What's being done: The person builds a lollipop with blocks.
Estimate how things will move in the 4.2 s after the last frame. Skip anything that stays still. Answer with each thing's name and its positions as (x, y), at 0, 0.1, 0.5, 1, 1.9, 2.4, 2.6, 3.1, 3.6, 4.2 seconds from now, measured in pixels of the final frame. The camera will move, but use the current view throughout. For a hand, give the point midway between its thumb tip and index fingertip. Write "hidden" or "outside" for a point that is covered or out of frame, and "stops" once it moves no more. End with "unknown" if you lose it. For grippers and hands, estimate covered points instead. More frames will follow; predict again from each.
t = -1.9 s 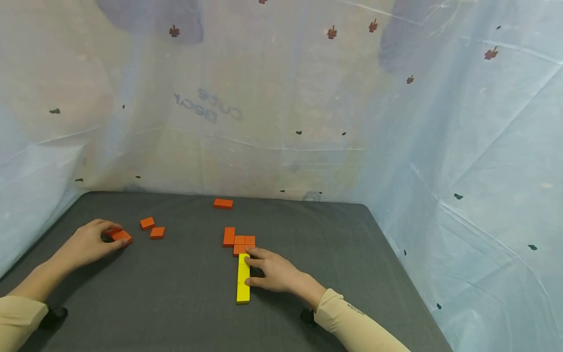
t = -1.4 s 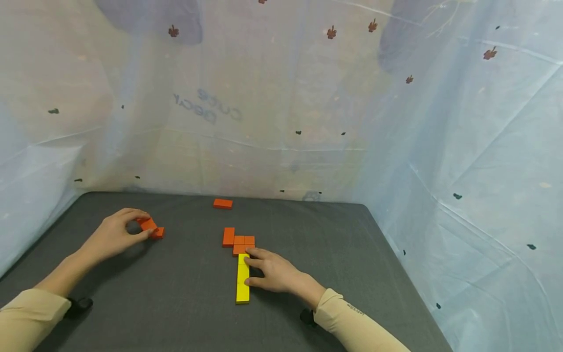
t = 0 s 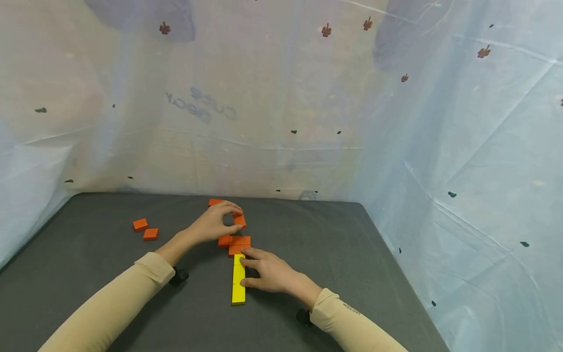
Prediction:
orange rectangular block: (239, 220) (243, 220) (254, 224) (257, 233) stops
left hand: (238, 222) (242, 223) (253, 227) (255, 236) (255, 234) (254, 236) (254, 236) (253, 231) (223, 218) (177, 219)

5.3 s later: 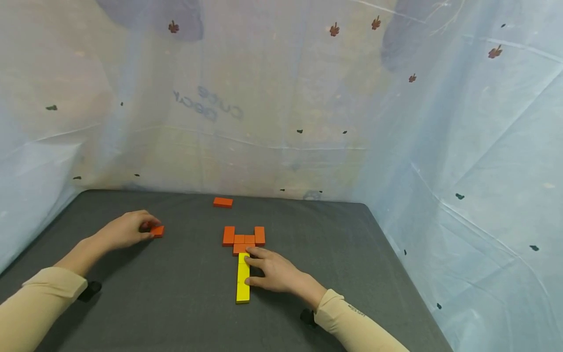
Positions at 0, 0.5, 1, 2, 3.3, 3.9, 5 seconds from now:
small orange square block: (157, 231) (159, 231) (179, 220) (234, 218) (241, 231) stops
left hand: (152, 233) (153, 232) (174, 223) (230, 221) (239, 229) (240, 231) (234, 219)

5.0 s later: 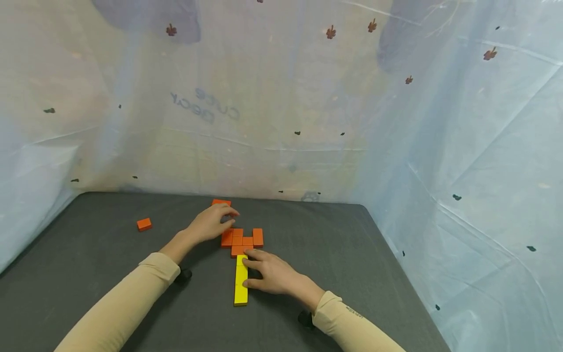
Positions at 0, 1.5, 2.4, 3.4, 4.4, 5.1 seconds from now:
small orange square block: (144, 224) (144, 224) (145, 223) (188, 212) (236, 217) (248, 229)
left hand: (232, 220) (144, 219) (143, 223) (187, 214) (235, 219) (247, 231)

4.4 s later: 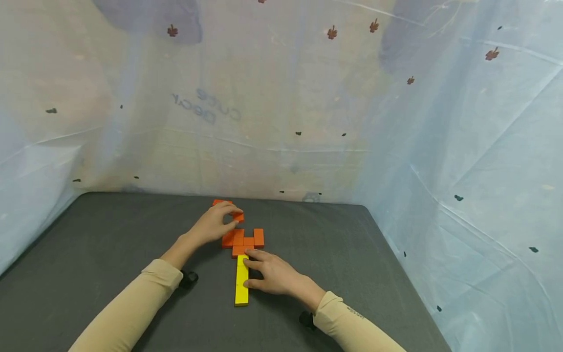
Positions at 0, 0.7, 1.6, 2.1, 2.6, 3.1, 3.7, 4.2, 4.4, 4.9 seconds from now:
small orange square block: (238, 217) (249, 229) (249, 233) (249, 233) hidden hidden (249, 233) stops
left hand: (236, 219) (248, 231) (247, 235) (252, 233) (257, 236) (256, 234) (238, 208) (222, 199) (218, 200) (213, 204)

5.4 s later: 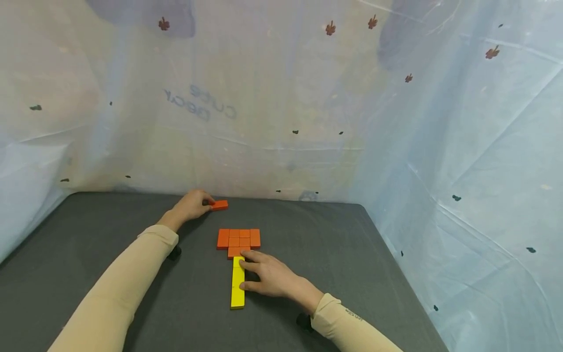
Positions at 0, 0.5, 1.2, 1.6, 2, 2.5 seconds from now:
orange rectangular block: (219, 205) (226, 207) (241, 222) (240, 224) (240, 225) hidden
left hand: (209, 207) (217, 209) (231, 224) stops

